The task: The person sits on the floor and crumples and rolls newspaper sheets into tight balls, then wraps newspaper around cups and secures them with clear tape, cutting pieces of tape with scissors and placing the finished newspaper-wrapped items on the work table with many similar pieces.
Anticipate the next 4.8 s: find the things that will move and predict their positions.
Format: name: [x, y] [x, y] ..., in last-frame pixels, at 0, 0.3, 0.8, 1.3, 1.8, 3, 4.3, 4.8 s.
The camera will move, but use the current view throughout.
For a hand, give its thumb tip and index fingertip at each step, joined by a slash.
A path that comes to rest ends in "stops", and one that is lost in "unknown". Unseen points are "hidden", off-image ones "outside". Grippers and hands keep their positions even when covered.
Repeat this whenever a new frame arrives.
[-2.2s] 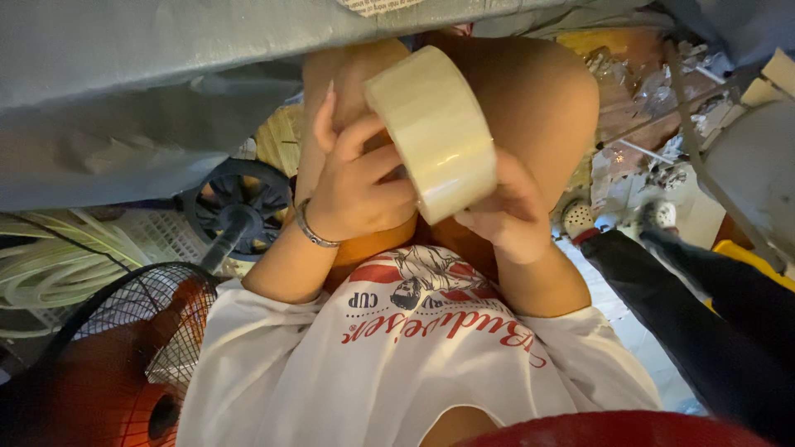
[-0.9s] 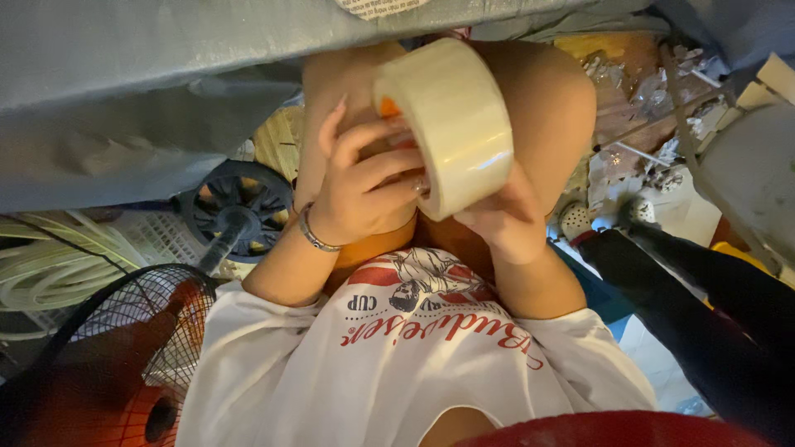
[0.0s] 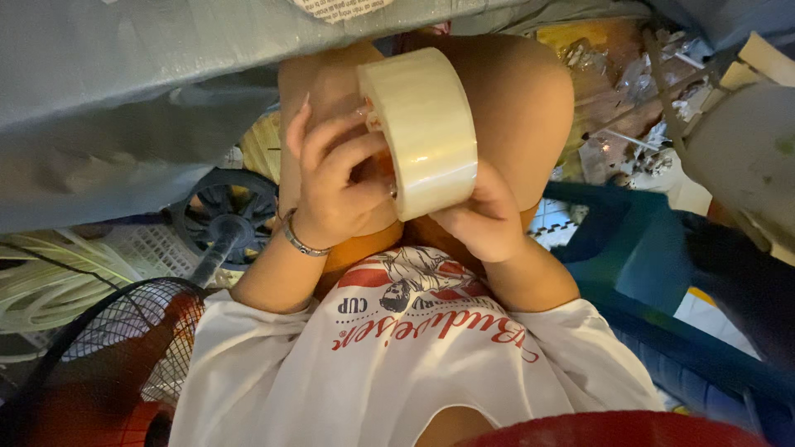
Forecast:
roll of clear tape: [419, 133] [433, 154] [433, 133] [443, 133] [438, 139] [364, 115] [265, 130] [268, 132]
left hand: [402, 182]/[392, 177] [398, 184]/[386, 186] [432, 219]/[403, 172] [437, 225]/[412, 180] [434, 230]/[415, 180] [386, 208]/[350, 158] [325, 169]/[287, 131] [333, 174]/[299, 136]
right hand: [442, 213]/[427, 168] [463, 221]/[431, 157] [471, 176]/[433, 131] [465, 173]/[515, 117] [480, 179]/[464, 138] [418, 165]/[393, 105] [305, 184]/[273, 105] [309, 185]/[278, 109]

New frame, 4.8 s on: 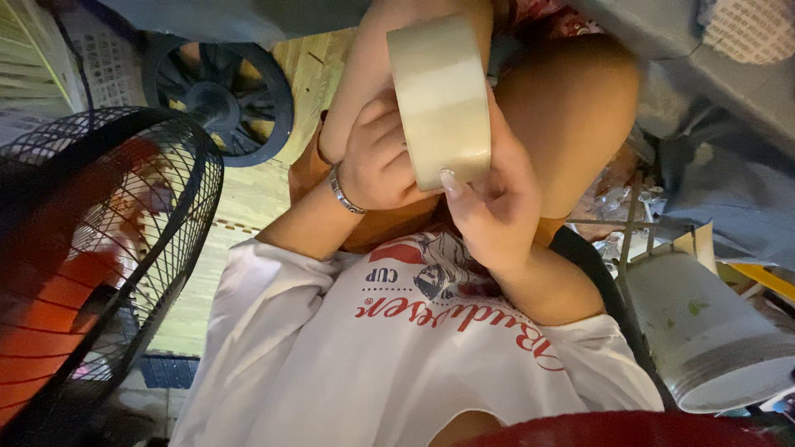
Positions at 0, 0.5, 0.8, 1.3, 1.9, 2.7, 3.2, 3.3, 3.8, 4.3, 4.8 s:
roll of clear tape: [439, 103] [443, 100] [437, 103] [439, 106] [440, 111] [444, 122] [445, 123] [444, 123] [444, 126] [452, 129] [463, 131]
left hand: [451, 171]/[457, 124] [459, 173]/[462, 119] [451, 174]/[458, 123] [455, 175]/[462, 125] [459, 181]/[463, 127] [464, 188]/[467, 135] [463, 189]/[466, 138] [462, 187]/[465, 137] [466, 195]/[468, 140] [453, 184]/[456, 158] [458, 195]/[455, 175]
right hand: [452, 177]/[480, 100] [461, 167]/[481, 97] [458, 168]/[477, 105] [457, 170]/[480, 104] [469, 175]/[479, 110] [483, 186]/[486, 116] [488, 192]/[481, 113] [487, 193]/[481, 113] [491, 183]/[489, 120] [511, 175]/[492, 121] [510, 168]/[489, 169]

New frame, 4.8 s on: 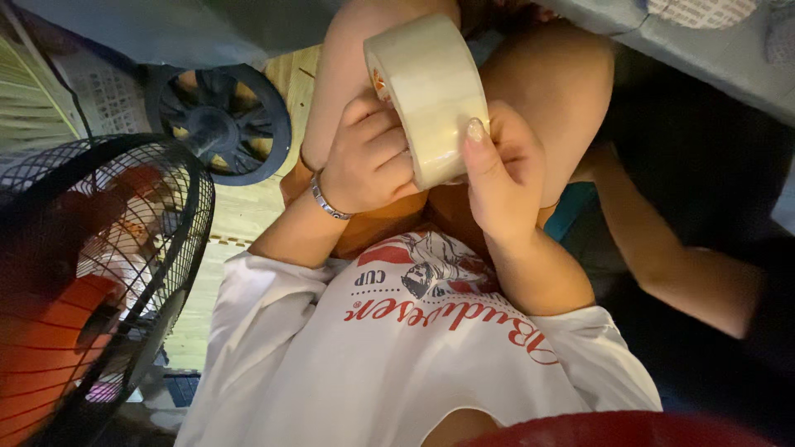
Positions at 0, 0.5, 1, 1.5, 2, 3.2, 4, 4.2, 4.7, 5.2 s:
roll of clear tape: [429, 102] [470, 155] [507, 200] [498, 200] [505, 205] [500, 200] [484, 199] [485, 196] [500, 193] [501, 227]
left hand: [434, 171]/[427, 149] [454, 235]/[424, 194] [490, 267]/[462, 223] [478, 264]/[448, 220] [484, 270]/[452, 223] [474, 262]/[449, 219] [448, 252]/[417, 211] [448, 252]/[423, 213] [456, 257]/[441, 221] [522, 228]/[539, 180]
right hand: [478, 133]/[460, 139] [517, 171]/[567, 143] [539, 233]/[563, 222] [537, 218]/[553, 217] [561, 235]/[575, 232] [547, 235]/[567, 230] [507, 233]/[531, 221] [518, 230]/[540, 223] [572, 162]/[572, 173] [516, 210]/[541, 201]

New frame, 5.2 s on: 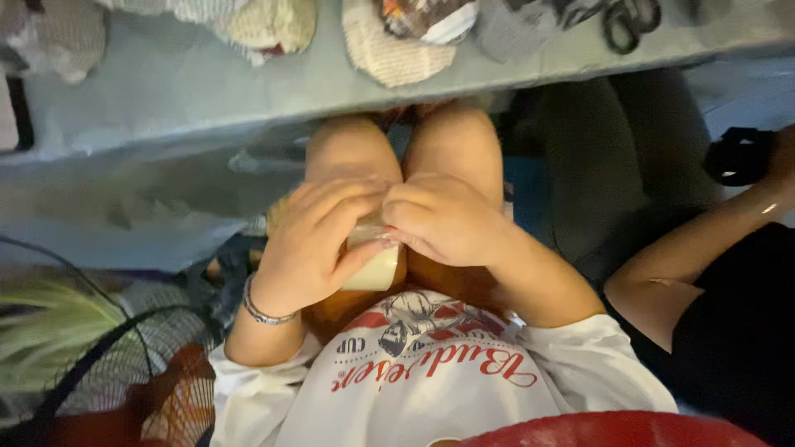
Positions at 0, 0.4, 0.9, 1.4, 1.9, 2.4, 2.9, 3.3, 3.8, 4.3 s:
roll of clear tape: [370, 252] [375, 243] [359, 232] [353, 235] [352, 238] [355, 235] [357, 234] [361, 236] [386, 245] [438, 258]
black-handled scissors: [620, 12] [620, 12] [610, 6] [597, 70] [522, 215] [415, 216] [404, 210] [493, 187] [634, 53] [649, 20]
cut strip of clear tape: hidden hidden hidden hidden hidden hidden [343, 193] [344, 187] [371, 195] [414, 192]
left hand: [380, 245]/[365, 207] [379, 222]/[372, 219] [349, 208]/[345, 206] [340, 204]/[336, 200] [345, 209]/[338, 205] [351, 210]/[346, 204] [345, 205]/[340, 200] [335, 201]/[338, 195] [353, 198]/[357, 196] [404, 189]/[406, 180]
right hand: [387, 236]/[396, 221] [512, 163]/[475, 146] [606, 28]/[635, 11] [602, 116]/[622, 109] [535, 252]/[537, 202] [465, 244]/[459, 197] [461, 234]/[451, 196] [518, 206]/[541, 174] [616, 85]/[647, 61] [603, 48]/[625, 27]

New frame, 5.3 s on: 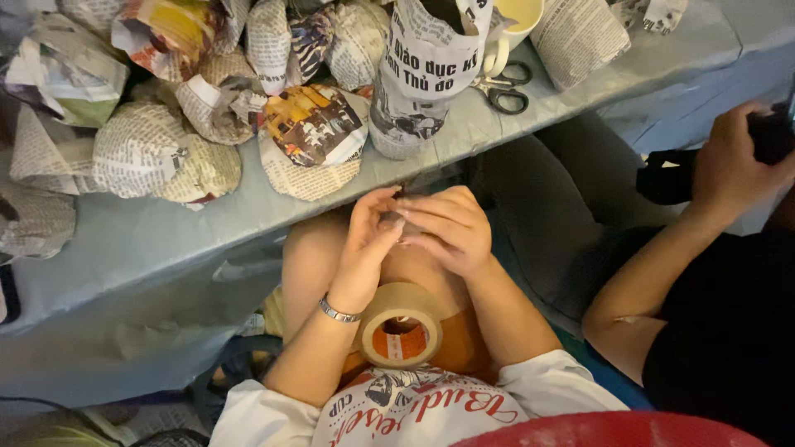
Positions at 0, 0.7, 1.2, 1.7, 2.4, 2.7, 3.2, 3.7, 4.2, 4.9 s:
tall newspaper-wrapped item with bold headline: [422, 72] [422, 72] [422, 72] [444, 78] [423, 96] [424, 97] [427, 101] [428, 90] [430, 85] [441, 89]
cut strip of clear tape: [399, 209] [394, 237] [616, 76] [566, 53] [474, 167] [480, 143] [439, 140] [435, 135] [435, 130] hidden
left hand: [397, 227]/[392, 190] [384, 243]/[396, 209] [380, 237]/[378, 203] [461, 125]/[391, 39] [432, 151]/[366, 64] [432, 127]/[378, 63] [437, 134]/[391, 65] [437, 131]/[397, 69] [437, 128]/[399, 65] [420, 138]/[395, 66]
right hand: [405, 245]/[408, 212] [397, 265]/[392, 248] [521, 128]/[611, 90] [479, 104]/[561, 76] [420, 168]/[465, 137] [446, 180]/[484, 136] [428, 157]/[452, 142] [431, 138]/[448, 132] [417, 134]/[451, 125] [423, 150]/[469, 66]

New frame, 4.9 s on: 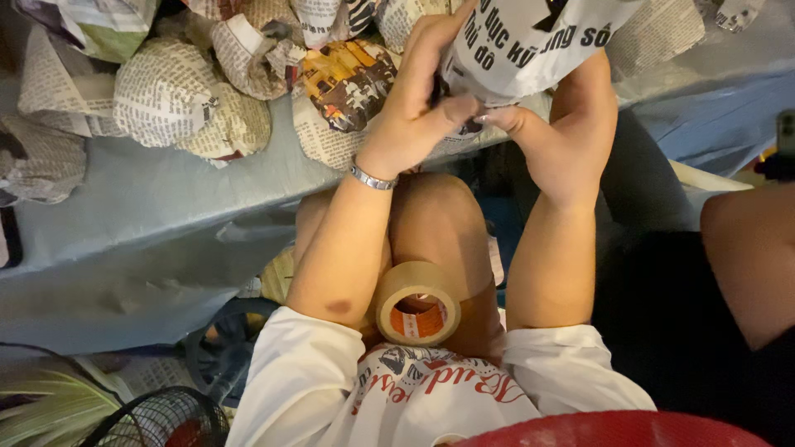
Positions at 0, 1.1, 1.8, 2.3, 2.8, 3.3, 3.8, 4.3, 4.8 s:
roll of clear tape: [419, 305] [419, 305] [419, 305] [415, 308] [422, 279] [417, 264] [414, 260] stops
tall newspaper-wrapped item with bold headline: [522, 52] [527, 54] [465, 119] hidden hidden hidden hidden hidden hidden
left hand: [481, 107]/[465, 20] [504, 121]/[464, 19] [413, 287]/[395, 261] [442, 356]/[424, 318] [439, 335]/[430, 307] [419, 318]/[426, 296] [420, 320]/[416, 297] [418, 319]/[413, 295] [415, 315]/[393, 301]
right hand: [482, 122]/[550, 30] [533, 121]/[570, 46] [478, 268]/[486, 230] [486, 268]/[480, 229] [438, 317]/[434, 241] [416, 324]/[421, 253] [418, 303]/[418, 274] [419, 289]/[429, 266] [436, 277]/[435, 268]

